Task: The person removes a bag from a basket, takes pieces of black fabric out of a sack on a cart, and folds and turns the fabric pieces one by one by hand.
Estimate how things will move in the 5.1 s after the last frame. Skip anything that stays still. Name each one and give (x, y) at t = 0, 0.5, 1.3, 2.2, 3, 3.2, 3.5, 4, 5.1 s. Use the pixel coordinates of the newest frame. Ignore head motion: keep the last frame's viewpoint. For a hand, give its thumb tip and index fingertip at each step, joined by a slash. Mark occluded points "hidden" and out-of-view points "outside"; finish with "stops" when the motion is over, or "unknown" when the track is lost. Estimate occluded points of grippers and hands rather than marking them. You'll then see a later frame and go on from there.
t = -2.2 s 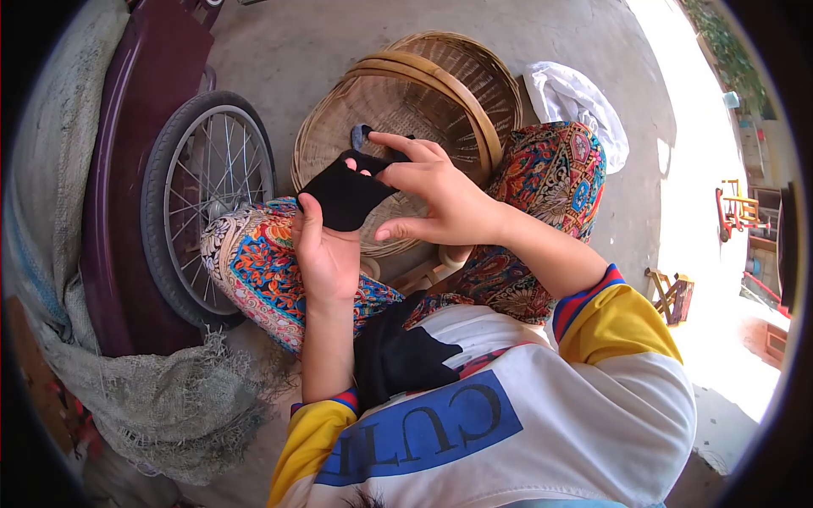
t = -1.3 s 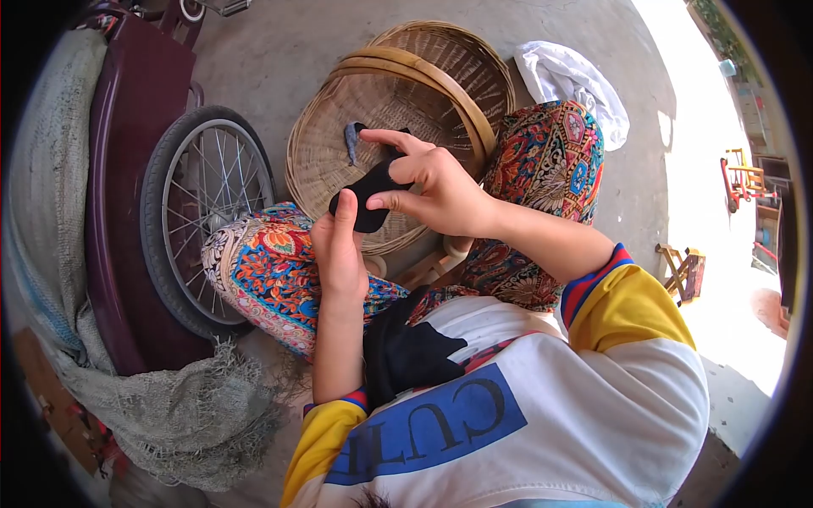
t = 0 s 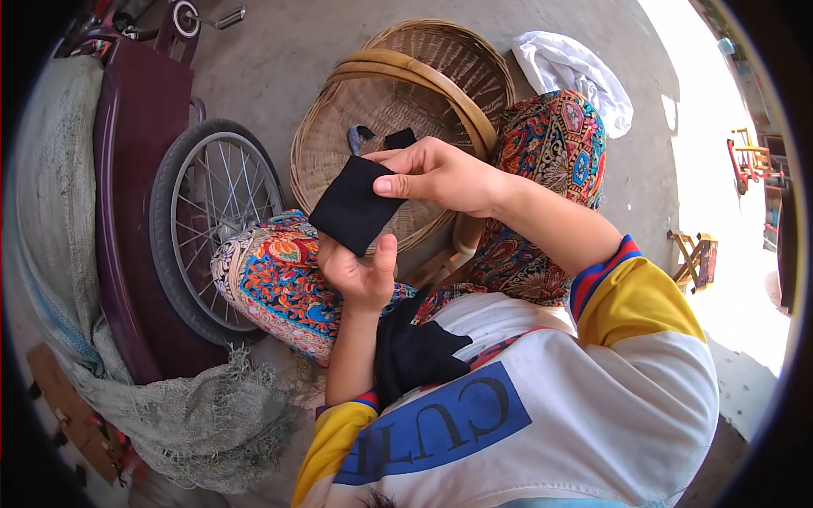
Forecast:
black fabric piece: (356, 203) (349, 199) (344, 217) (361, 210) (345, 200) (358, 185) (351, 195) (345, 210) (353, 199)
left hand: (384, 230)/(375, 206) (334, 208)/(351, 192) (309, 205)/(334, 199) (319, 197)/(349, 186) (319, 202)/(334, 180) (366, 206)/(357, 184) (306, 208)/(341, 171) (290, 210)/(326, 182) (296, 208)/(330, 183)
right hand: (375, 191)/(358, 200) (369, 215)/(390, 198) (372, 255)/(376, 228) (366, 222)/(386, 216) (369, 237)/(384, 201) (366, 206)/(378, 188) (369, 213)/(379, 206) (366, 239)/(399, 217) (365, 190)/(369, 188)

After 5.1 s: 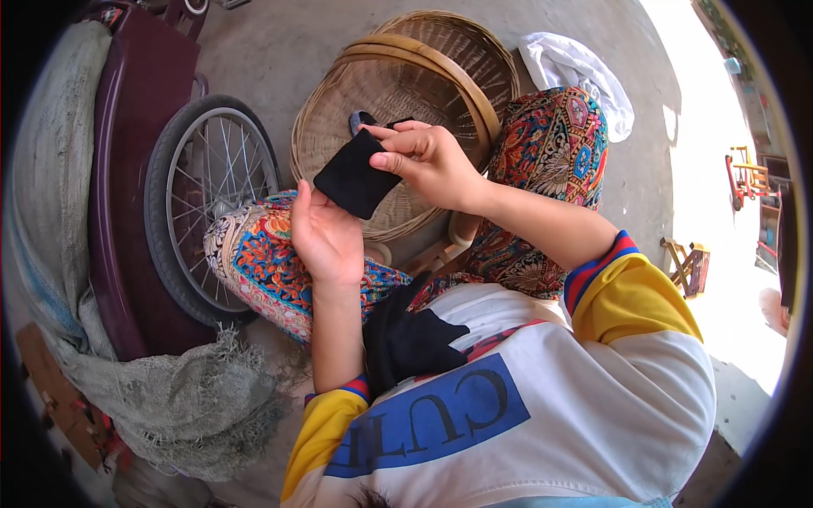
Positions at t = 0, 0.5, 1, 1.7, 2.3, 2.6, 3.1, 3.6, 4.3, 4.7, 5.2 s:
black fabric piece: (357, 175) (366, 151) (378, 112) (388, 135) hidden hidden hidden hidden hidden hidden hidden
black fabric piece: hidden hidden hidden (417, 314) (393, 195) (401, 170) (388, 177) (396, 167) (392, 172) (387, 181) (390, 172)
bunch of black fabric pieces: (406, 338) (406, 338) (406, 338) (406, 338) (437, 360) (400, 351) (428, 373) (402, 364) (354, 394) (78, 311) (81, 317)
left hand: (298, 182)/(334, 159) (370, 177)/(353, 142) (294, 185)/(292, 161) (346, 187)/(362, 178) (455, 340)/(442, 325) (378, 344)/(378, 337) (423, 373)/(414, 360) (403, 394)/(382, 365) (354, 420)/(315, 395) (104, 359)/(52, 345) (108, 311)/(79, 299)
right hand: (370, 166)/(373, 166) (388, 110)/(370, 134) (405, 91)/(406, 88) (399, 289)/(399, 279) (403, 147)/(380, 149) (421, 136)/(398, 129) (416, 140)/(400, 122) (420, 127)/(398, 129) (412, 131)/(400, 127) (407, 144)/(399, 136) (404, 143)/(403, 143)

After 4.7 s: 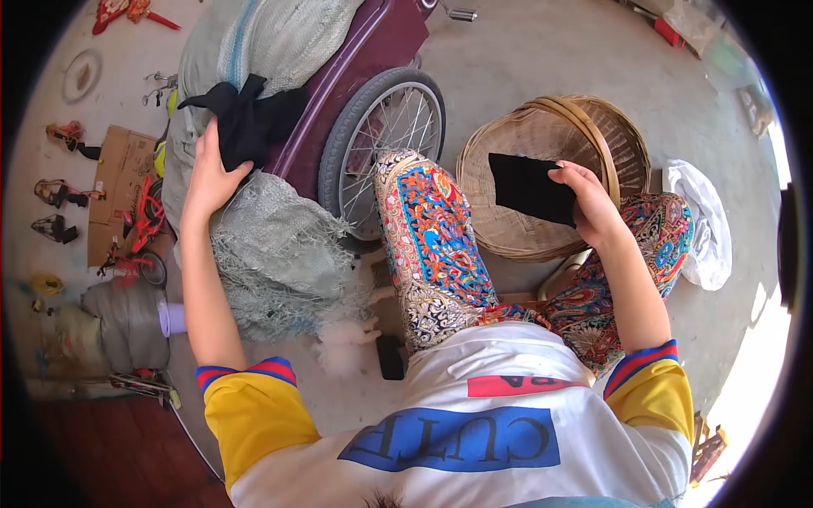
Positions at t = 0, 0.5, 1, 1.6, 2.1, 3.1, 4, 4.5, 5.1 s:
black fabric piece: (531, 188) (537, 179) (530, 119) (533, 109) (538, 112) (556, 101) (539, 116) (552, 118) (537, 114)
left hand: (240, 162)/(210, 115) (287, 132)/(269, 109) (505, 113)/(532, 118) (489, 98)/(537, 94) (492, 105)/(550, 101) (510, 100)/(523, 91) (518, 97)/(539, 98) (572, 158)/(567, 132) (499, 92)/(530, 93)
right hand: (555, 168)/(551, 166) (554, 165)/(553, 166) (542, 139)/(536, 133) (537, 123)/(545, 95) (537, 129)/(545, 118) (596, 80)/(578, 86) (575, 97)/(570, 92) (560, 110)/(555, 100) (544, 136)/(560, 125)

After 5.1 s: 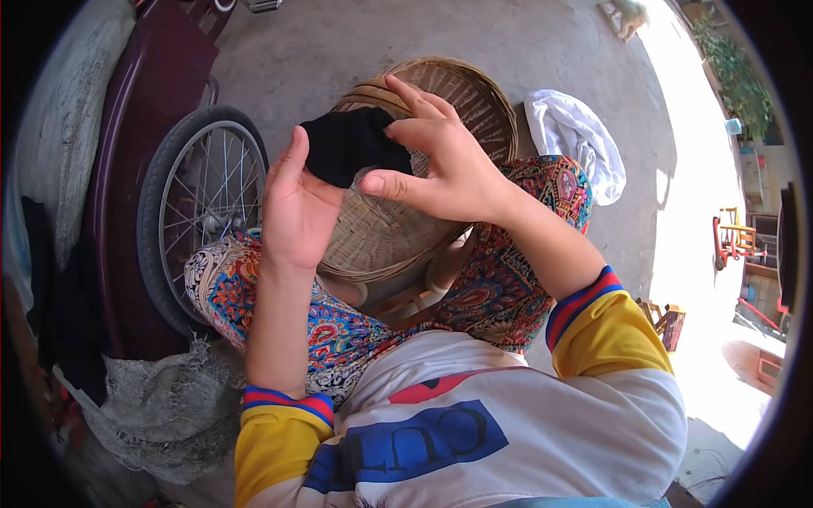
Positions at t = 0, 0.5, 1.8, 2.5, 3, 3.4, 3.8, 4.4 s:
black fabric piece: (351, 145) (371, 152) (361, 148) (381, 149) (336, 147) (334, 167) (324, 157) (346, 222)
left hand: (288, 131)/(333, 114) (390, 178)/(375, 151) (307, 137)/(347, 124) (378, 198)/(389, 166) (273, 131)/(321, 115) (294, 139)/(302, 140) (271, 136)/(285, 128) (52, 248)/(29, 242)
right hand: (367, 183)/(389, 145) (376, 145)/(366, 137) (369, 159)/(371, 154) (397, 117)/(383, 121) (367, 194)/(380, 175) (370, 203)/(381, 186) (371, 200)/(370, 183) (380, 155)/(368, 109)

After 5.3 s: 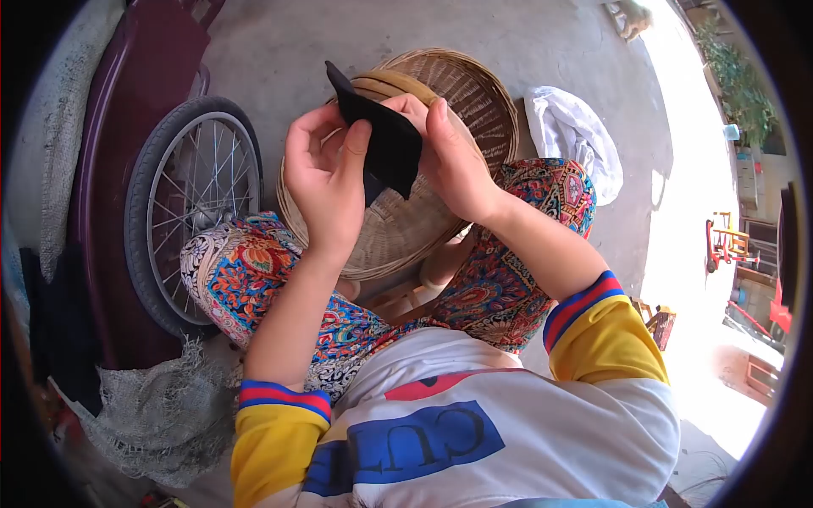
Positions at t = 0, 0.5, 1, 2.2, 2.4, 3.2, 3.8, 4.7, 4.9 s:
black fabric piece: (381, 137) (369, 159) (359, 134) (347, 142) (334, 137) (327, 155) (368, 158) (363, 163) (348, 160)
left hand: (367, 123)/(343, 108) (364, 154)/(353, 137) (280, 141)/(319, 114) (309, 129)/(341, 107) (274, 122)/(342, 95) (245, 130)/(274, 107) (340, 156)/(318, 116) (304, 135)/(326, 119) (302, 135)/(317, 118)
right hand: (416, 106)/(362, 119) (375, 158)/(378, 142) (435, 78)/(415, 85) (368, 187)/(389, 117) (370, 199)/(379, 122) (364, 220)/(392, 178) (379, 168)/(382, 153) (378, 185)/(392, 172) (372, 193)/(405, 189)

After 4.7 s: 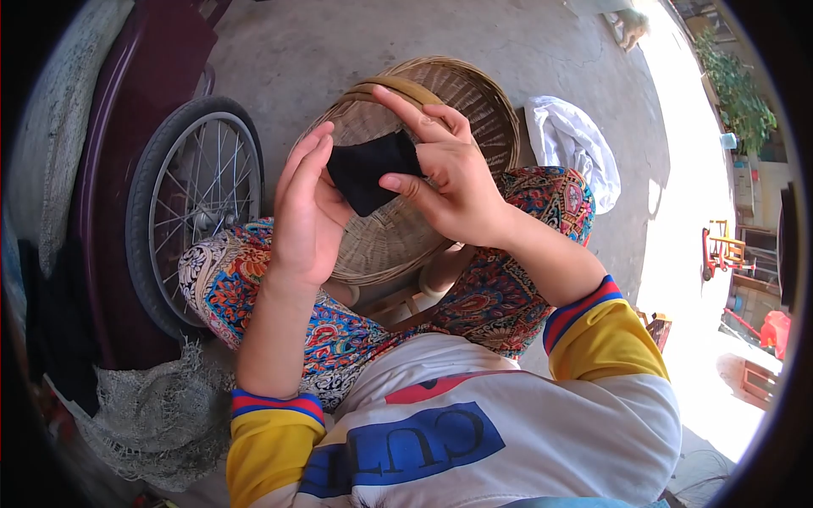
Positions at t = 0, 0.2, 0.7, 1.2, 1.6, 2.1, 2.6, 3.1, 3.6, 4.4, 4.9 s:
black fabric piece: (372, 170) (357, 167) (369, 168) (385, 158) (365, 151) (381, 154) (368, 152) (380, 152) (366, 141) (357, 152) (352, 158)
left hand: (314, 139)/(335, 125) (311, 140)/(325, 123) (378, 175)/(323, 112) (399, 190)/(308, 105) (313, 142)/(307, 103) (385, 178)/(341, 107) (317, 145)/(316, 101) (387, 178)/(344, 113) (311, 173)/(296, 95) (280, 144)/(306, 100) (312, 148)/(328, 109)
right hand: (387, 193)/(400, 180) (381, 200)/(414, 197) (381, 198)/(390, 174) (402, 148)/(402, 162) (376, 209)/(414, 184) (390, 164)/(386, 155) (389, 168)/(400, 172) (392, 165)/(390, 143) (385, 179)/(407, 157) (389, 179)/(388, 162) (399, 198)/(385, 153)

